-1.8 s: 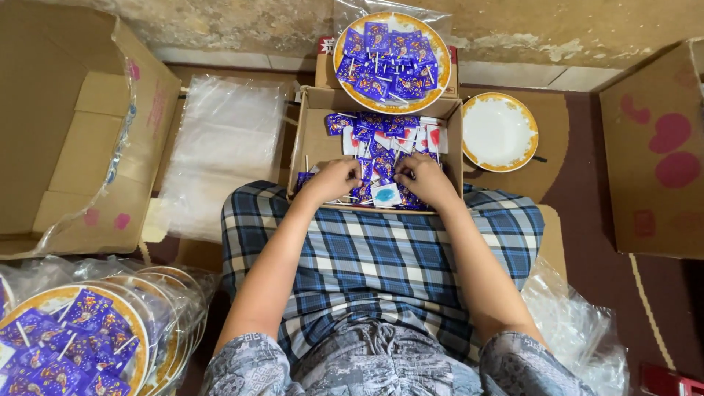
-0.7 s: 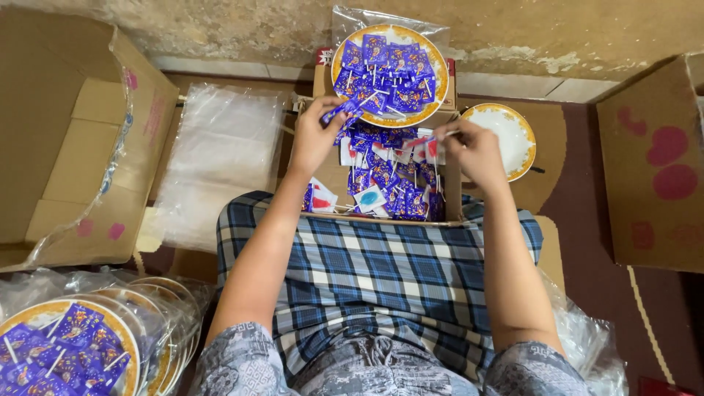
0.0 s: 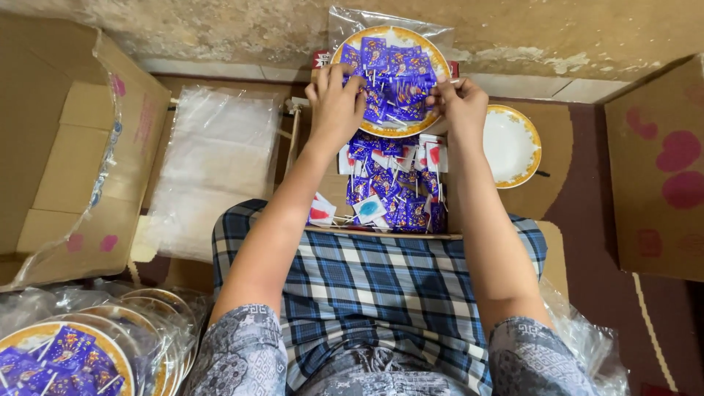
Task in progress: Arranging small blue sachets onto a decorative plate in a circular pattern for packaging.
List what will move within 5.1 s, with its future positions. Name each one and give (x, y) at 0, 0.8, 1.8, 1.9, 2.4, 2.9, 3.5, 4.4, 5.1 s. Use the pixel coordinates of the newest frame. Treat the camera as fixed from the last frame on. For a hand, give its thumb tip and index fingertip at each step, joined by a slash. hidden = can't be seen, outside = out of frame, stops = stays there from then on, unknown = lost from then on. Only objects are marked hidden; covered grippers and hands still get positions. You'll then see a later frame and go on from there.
orange-rimmed plate of blue sachets: (391, 80) (391, 80) (391, 80) (389, 79) (392, 82) (401, 84) (391, 87) (405, 73) (400, 81)
clear plastic bag: (391, 35) (391, 35) (391, 35) (391, 35) (391, 35) (384, 68) (378, 73) (388, 78) (401, 98)
small bunch of blue lollipop sachets: (367, 100) (386, 93) (364, 99) (364, 99) hidden hidden hidden hidden hidden
blue lollipop sachet: (429, 93) (406, 85) (403, 92) (402, 95) hidden hidden hidden hidden hidden
left hand: (362, 94)/(363, 87) (391, 92)/(389, 82) (344, 77)/(341, 62) (343, 74)/(339, 57) (335, 66)/(334, 51) (340, 88)/(344, 77) (359, 132)/(348, 101) (372, 149)/(376, 139) (354, 146)/(349, 137)
right hand: (440, 73)/(443, 89) (419, 71)/(421, 82) (398, 85)/(401, 71) (411, 75)/(415, 66) (438, 96)/(444, 96) (440, 116)/(448, 115) (422, 122)/(433, 121) (417, 126)/(437, 109) (408, 134)/(440, 122)

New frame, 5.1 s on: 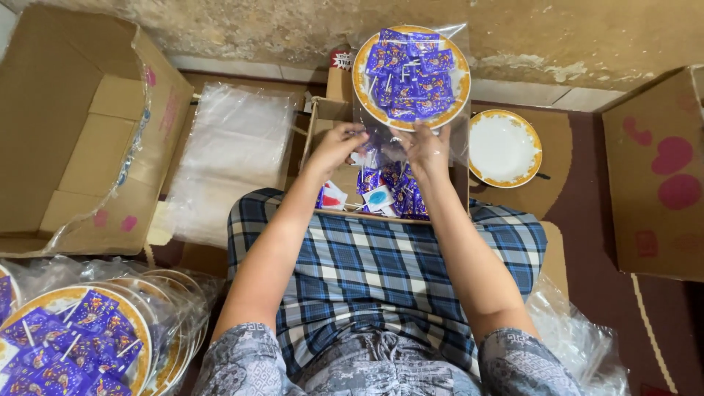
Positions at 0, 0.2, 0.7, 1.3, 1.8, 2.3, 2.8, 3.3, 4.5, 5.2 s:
orange-rimmed plate of blue sachets: (410, 77) (412, 78) (405, 75) (406, 73) (406, 73) (400, 90) (398, 92) (400, 89) (317, 114) (78, 280)
clear plastic bag: (410, 96) (412, 101) (403, 110) (406, 118) (405, 116) (398, 123) (396, 121) (401, 103) (318, 119) (78, 280)
left hand: (367, 135)/(361, 128) (370, 150)/(369, 146) (352, 172)/(352, 158) (346, 130)/(344, 126) (351, 116)/(351, 114) (335, 125)/(337, 124) (378, 132)/(373, 136) (379, 111)/(370, 116) (299, 168)/(287, 139) outside/(23, 338)
right hand: (417, 123)/(446, 115) (420, 119)/(450, 113) (413, 118)/(427, 112) (410, 230)/(393, 218) (460, 119)/(468, 109) (448, 127)/(443, 134) (451, 140)/(446, 139) (433, 159)/(442, 136) (398, 126)/(380, 126) (153, 241)/(146, 213)

